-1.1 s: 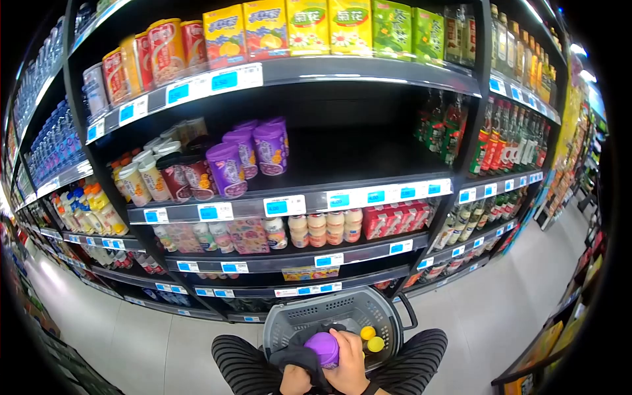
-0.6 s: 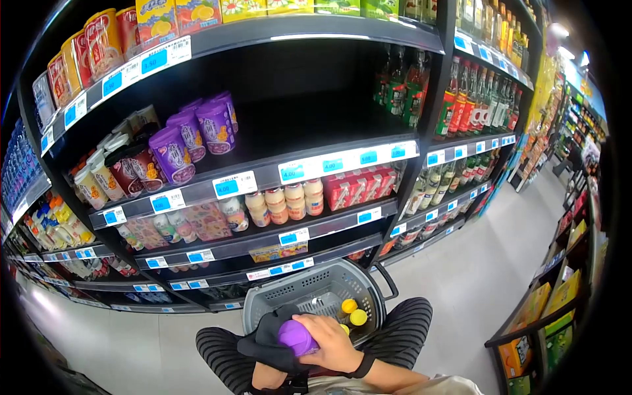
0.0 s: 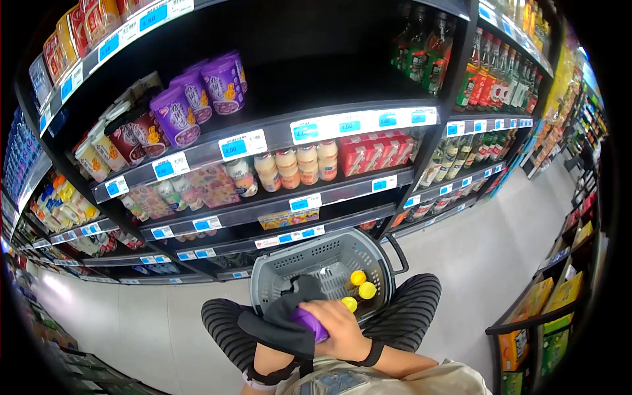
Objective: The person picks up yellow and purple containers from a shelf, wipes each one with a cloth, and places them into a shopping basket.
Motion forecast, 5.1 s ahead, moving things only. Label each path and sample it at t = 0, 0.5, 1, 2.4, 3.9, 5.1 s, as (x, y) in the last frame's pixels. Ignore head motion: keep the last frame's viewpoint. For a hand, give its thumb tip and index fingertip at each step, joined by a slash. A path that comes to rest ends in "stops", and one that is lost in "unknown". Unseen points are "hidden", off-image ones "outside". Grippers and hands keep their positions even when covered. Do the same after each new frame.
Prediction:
purple lidded porridge cup: (309, 325) (311, 331) (313, 352) (320, 336) (325, 339) (338, 274)
left hand: (313, 325)/(305, 300) (294, 319)/(301, 301) (298, 340)/(304, 325) (291, 333)/(294, 313) (294, 315)/(309, 307) (272, 311)/(279, 308)
right hand: (307, 342)/(300, 303) (313, 343)/(303, 305) (312, 362)/(298, 321) (309, 344)/(314, 308) (304, 348)/(310, 308) (337, 279)/(345, 259)

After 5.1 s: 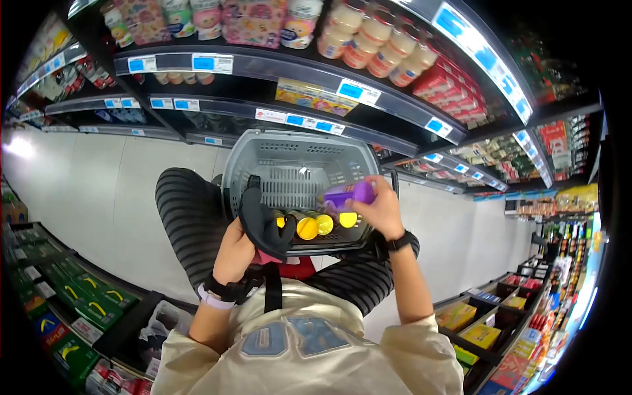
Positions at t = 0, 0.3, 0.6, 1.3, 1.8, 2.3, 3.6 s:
dark gray cloth: (262, 223) (259, 222) (260, 214) (267, 215) (278, 238) (270, 263) (282, 253)
purple lidded porridge cup: outside outside outside outside outside outside (287, 282)
left hand: (262, 218)/(271, 215) (263, 219)/(272, 217) (263, 211)/(272, 208) (271, 214)/(279, 213) (285, 245)/(291, 232) (279, 282)/(288, 249) (296, 261)/(310, 241)
right hand: (348, 202)/(365, 181) (350, 193)/(365, 179) (342, 200)/(360, 182) (347, 191)/(363, 183) (390, 120)/(398, 111) outside outside

